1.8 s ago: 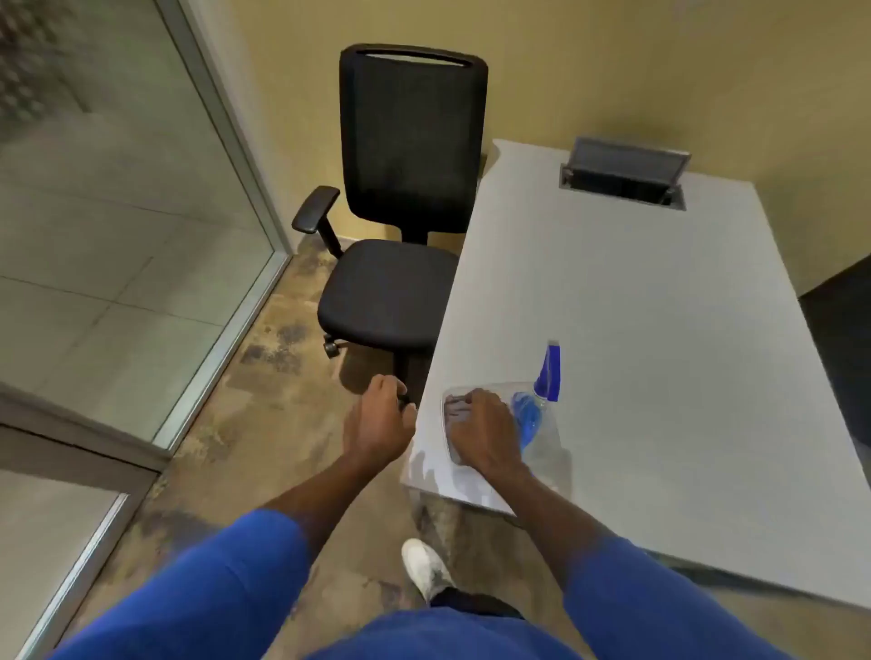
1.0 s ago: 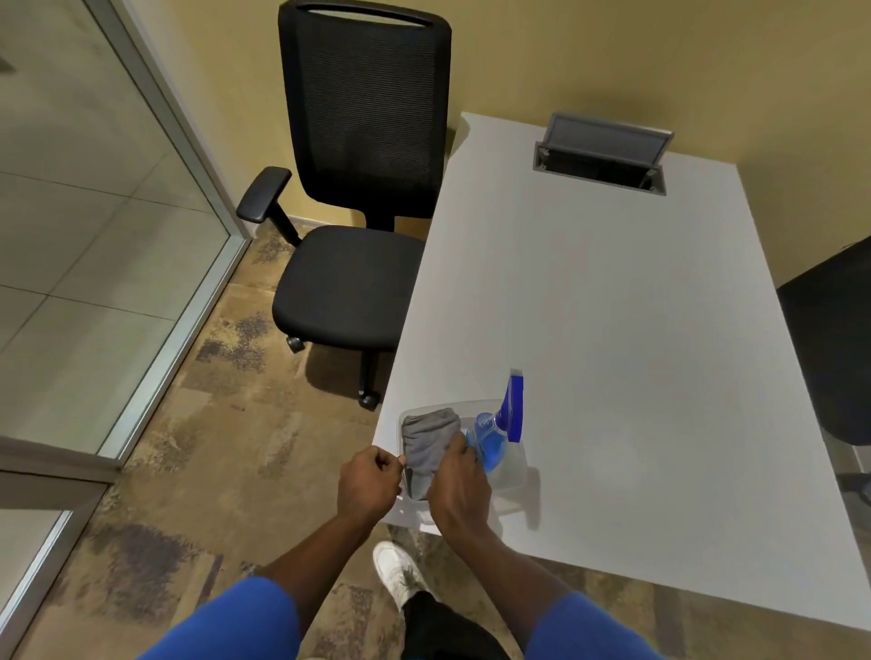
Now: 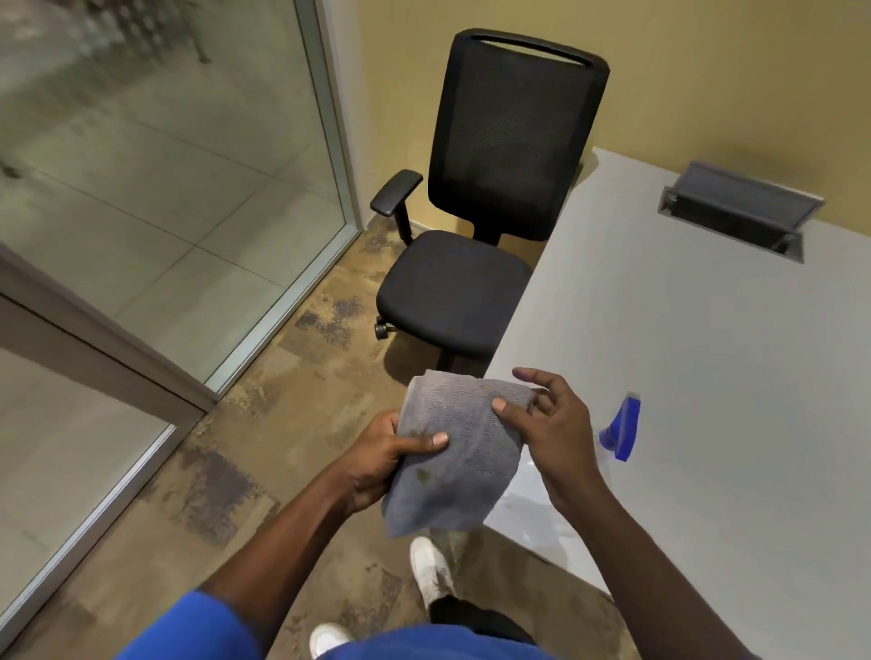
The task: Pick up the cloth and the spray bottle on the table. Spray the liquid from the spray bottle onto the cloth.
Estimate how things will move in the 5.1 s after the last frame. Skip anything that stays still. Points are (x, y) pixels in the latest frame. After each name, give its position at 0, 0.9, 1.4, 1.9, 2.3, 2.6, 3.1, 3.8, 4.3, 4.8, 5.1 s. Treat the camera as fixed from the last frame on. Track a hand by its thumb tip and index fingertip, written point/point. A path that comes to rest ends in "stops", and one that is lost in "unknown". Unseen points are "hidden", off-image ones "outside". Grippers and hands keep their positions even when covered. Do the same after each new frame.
grey cloth: (455, 452) (447, 457) (439, 460) (400, 422) (380, 426) (380, 425) (381, 422) (402, 445) (428, 453) (403, 470) (358, 494)
blue spray bottle: (612, 435) (589, 451) (595, 446) (534, 491) (507, 491) (500, 496) (522, 500) (600, 435) (601, 456) (606, 447) (606, 447)
left hand: (448, 441)/(453, 429) (440, 451)/(440, 436) (428, 450)/(429, 439) (368, 395)/(385, 397) (344, 396)/(364, 397) (343, 396)/(365, 396) (345, 392)/(367, 392) (369, 414)/(389, 420) (393, 420)/(412, 423) (372, 437)/(393, 439) (320, 460)/(347, 464)
right hand: (498, 397)/(517, 369) (577, 445)/(611, 416) (589, 425)/(607, 409) (459, 465)/(476, 436) (421, 476)/(444, 448) (411, 487)/(438, 459) (440, 482)/(454, 448) (602, 413)/(603, 394) (609, 438)/(622, 411) (600, 468)/(627, 454) (509, 506)/(533, 486)

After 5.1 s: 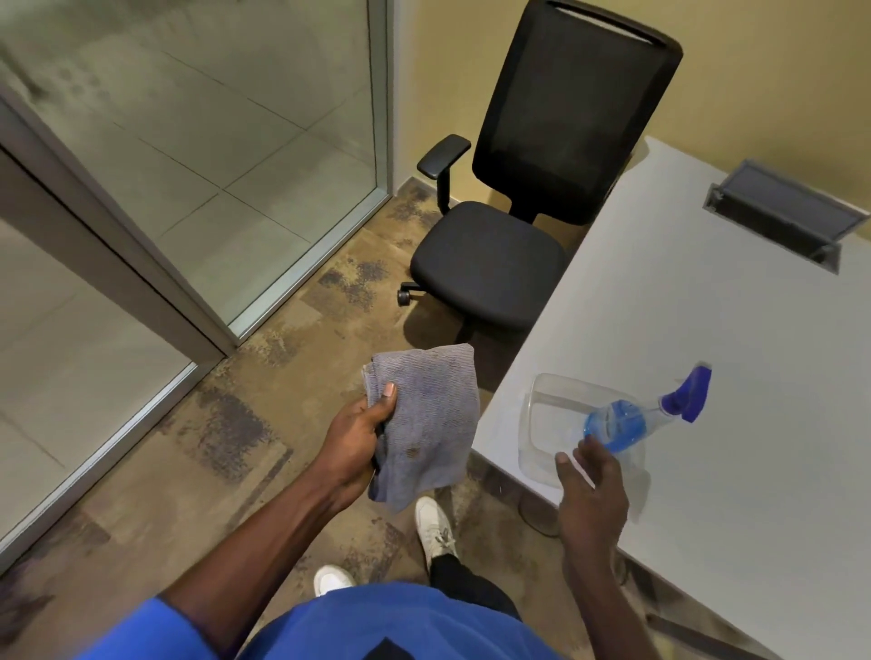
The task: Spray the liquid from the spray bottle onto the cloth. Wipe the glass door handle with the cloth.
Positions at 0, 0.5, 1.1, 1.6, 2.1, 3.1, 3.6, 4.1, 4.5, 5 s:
grey cloth: (425, 423) (223, 440) (44, 244) outside outside outside outside outside outside outside
left hand: (392, 388)/(415, 395) (169, 404)/(214, 400) outside outside outside outside outside outside outside outside
right hand: (564, 452)/(585, 437) (249, 399)/(257, 380) (44, 210)/(58, 200) outside outside outside outside outside outside outside

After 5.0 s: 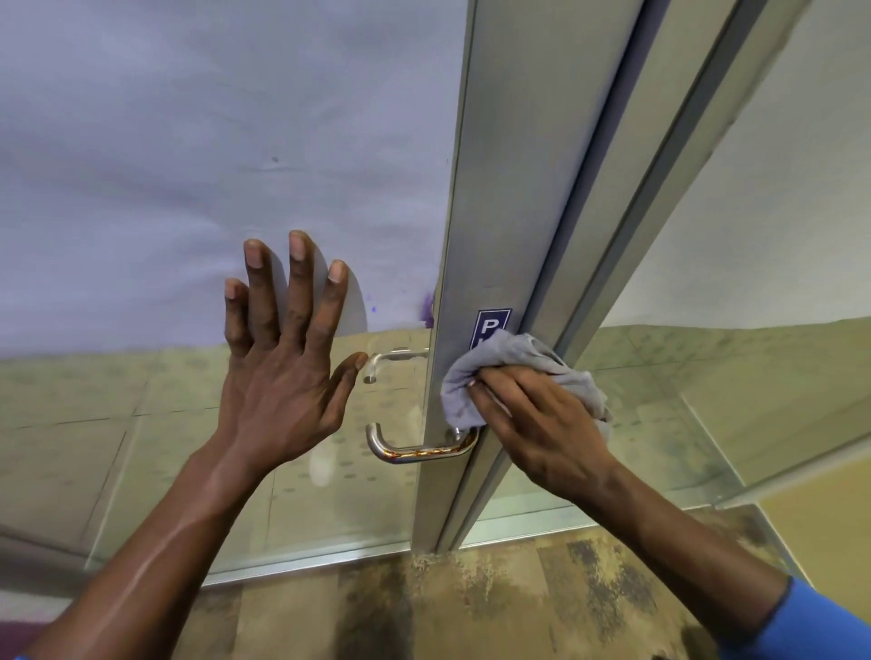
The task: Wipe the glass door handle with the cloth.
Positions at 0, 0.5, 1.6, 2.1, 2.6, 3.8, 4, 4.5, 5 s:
grey cloth: (514, 365) (517, 381) (512, 376) (505, 391) (435, 450) (389, 452) (390, 465) (433, 437) (415, 460)
right hand: (501, 405)/(483, 371) (496, 422)/(480, 384) (497, 408)/(484, 375) (500, 421)/(474, 397) (437, 492)/(423, 445) (376, 478)/(368, 444) (384, 506)/(358, 465) (427, 465)/(431, 429) (428, 497)/(388, 458)

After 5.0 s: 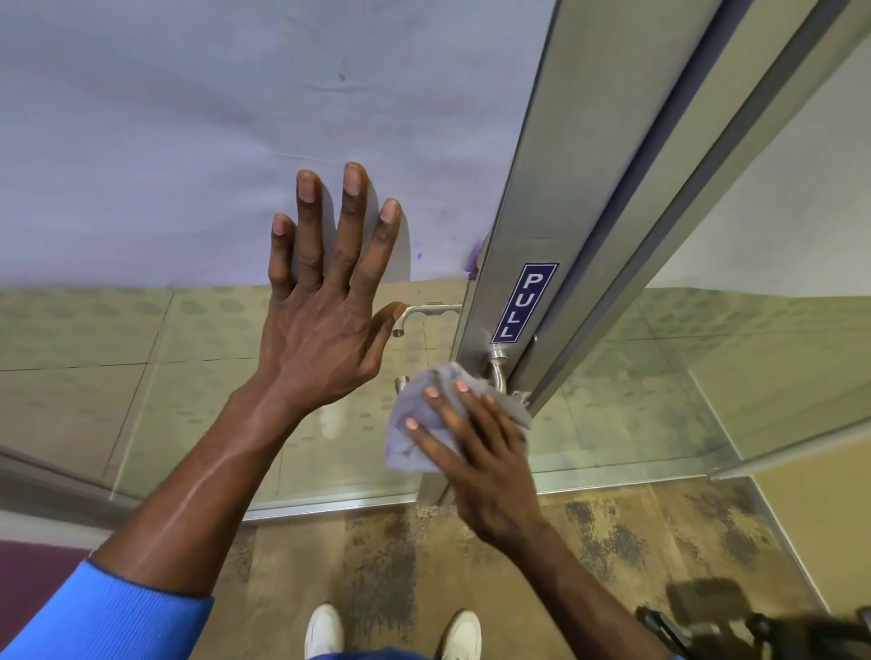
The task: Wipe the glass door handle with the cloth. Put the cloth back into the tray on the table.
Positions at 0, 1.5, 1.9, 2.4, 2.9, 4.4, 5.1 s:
grey cloth: (442, 414) (442, 467) (488, 440) (406, 445) (393, 439) (600, 646) outside
left hand: (400, 288)/(359, 191) (398, 286)/(363, 190) (401, 288)/(363, 187) (399, 291)/(368, 193) (404, 291)/(369, 191) (560, 604)/(537, 565) outside
right hand: (452, 450)/(418, 409) (477, 435)/(452, 421) (526, 421)/(528, 399) (452, 429)/(420, 417) (422, 412)/(395, 404) (643, 591)/(625, 564) outside

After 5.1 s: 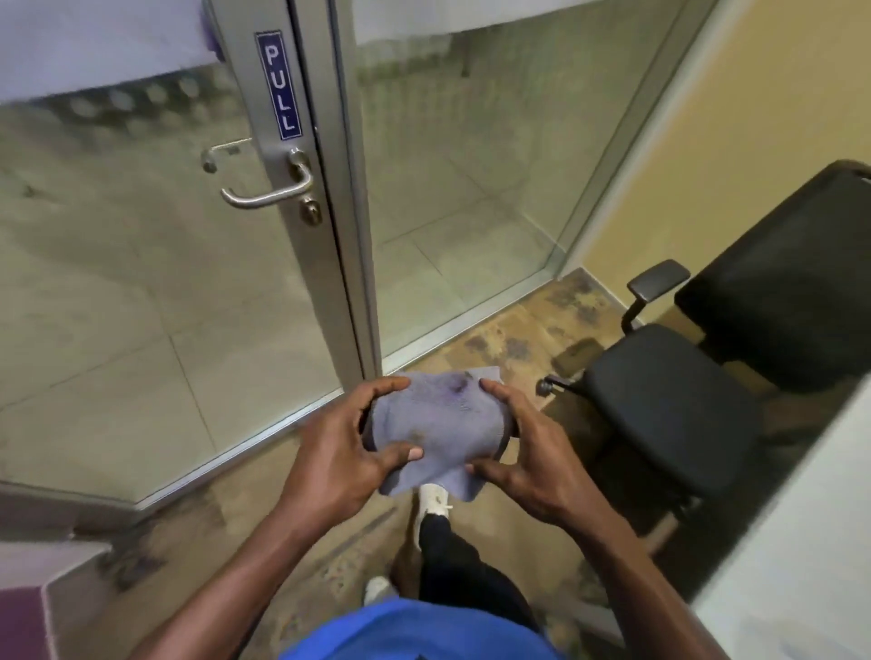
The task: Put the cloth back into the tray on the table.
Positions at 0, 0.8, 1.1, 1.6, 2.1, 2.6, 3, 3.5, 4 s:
grey cloth: (438, 427) outside outside outside outside outside outside outside outside
left hand: (425, 453)/(409, 382) (701, 647)/(662, 615) outside outside outside outside outside outside outside
right hand: (466, 459)/(483, 380) (793, 659)/(799, 622) outside outside outside outside outside outside/(784, 654) outside

